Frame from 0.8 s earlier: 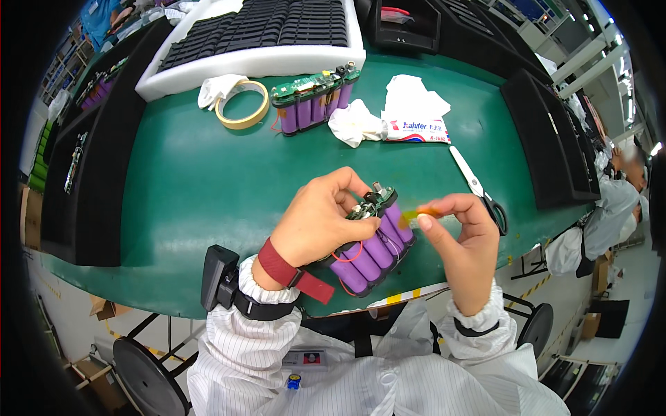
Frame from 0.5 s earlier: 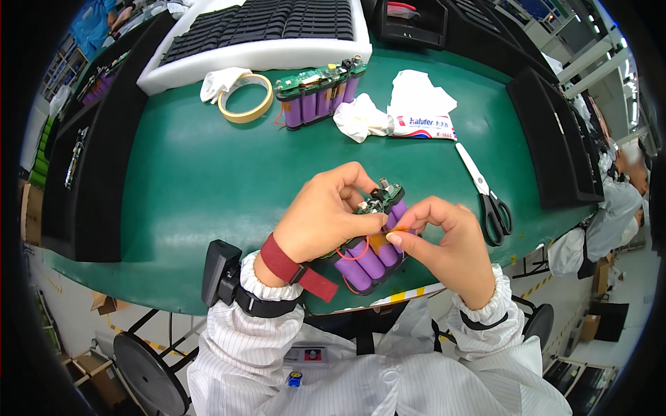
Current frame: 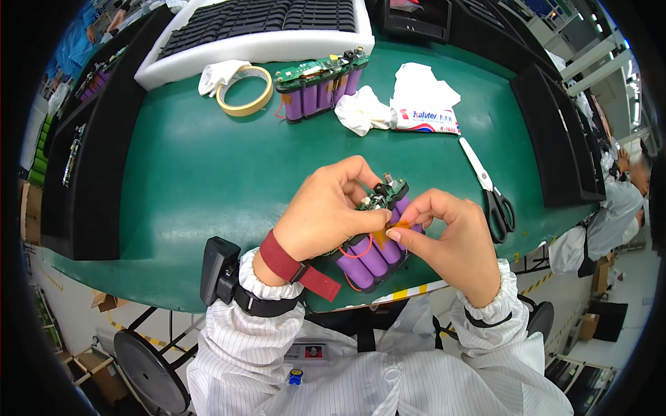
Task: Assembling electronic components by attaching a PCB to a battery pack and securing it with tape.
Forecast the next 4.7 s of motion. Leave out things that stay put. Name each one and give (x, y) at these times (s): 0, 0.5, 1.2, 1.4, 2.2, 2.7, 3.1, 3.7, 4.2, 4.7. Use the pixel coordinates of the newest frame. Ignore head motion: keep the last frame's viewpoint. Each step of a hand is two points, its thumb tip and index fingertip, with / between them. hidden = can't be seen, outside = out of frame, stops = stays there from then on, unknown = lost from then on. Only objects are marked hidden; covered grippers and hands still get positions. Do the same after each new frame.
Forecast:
strip of amber tape: (400, 227) (397, 226) (399, 245) (405, 243) (404, 230) (404, 237) (405, 233) (402, 227) stops
right hand: (392, 234)/(406, 226) (382, 239)/(405, 223) (394, 253)/(410, 246) (396, 252)/(418, 241) (385, 240)/(410, 227) (388, 244)/(416, 233) (384, 238)/(415, 229) (378, 241)/(408, 220) (402, 231)/(414, 211) (402, 236)/(413, 217)

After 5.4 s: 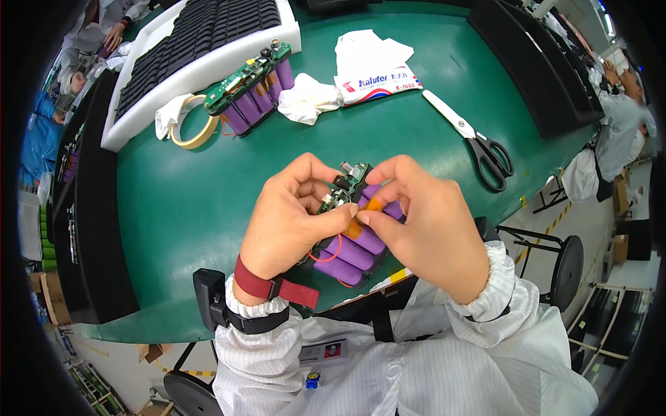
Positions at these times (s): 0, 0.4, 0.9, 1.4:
left hand: (354, 205)/(338, 184) (354, 208)/(339, 186) (349, 222)/(339, 191) (358, 228)/(341, 193)
right hand: (370, 212)/(380, 183) (371, 209)/(381, 187) (376, 211)/(386, 185) (378, 215)/(388, 206)

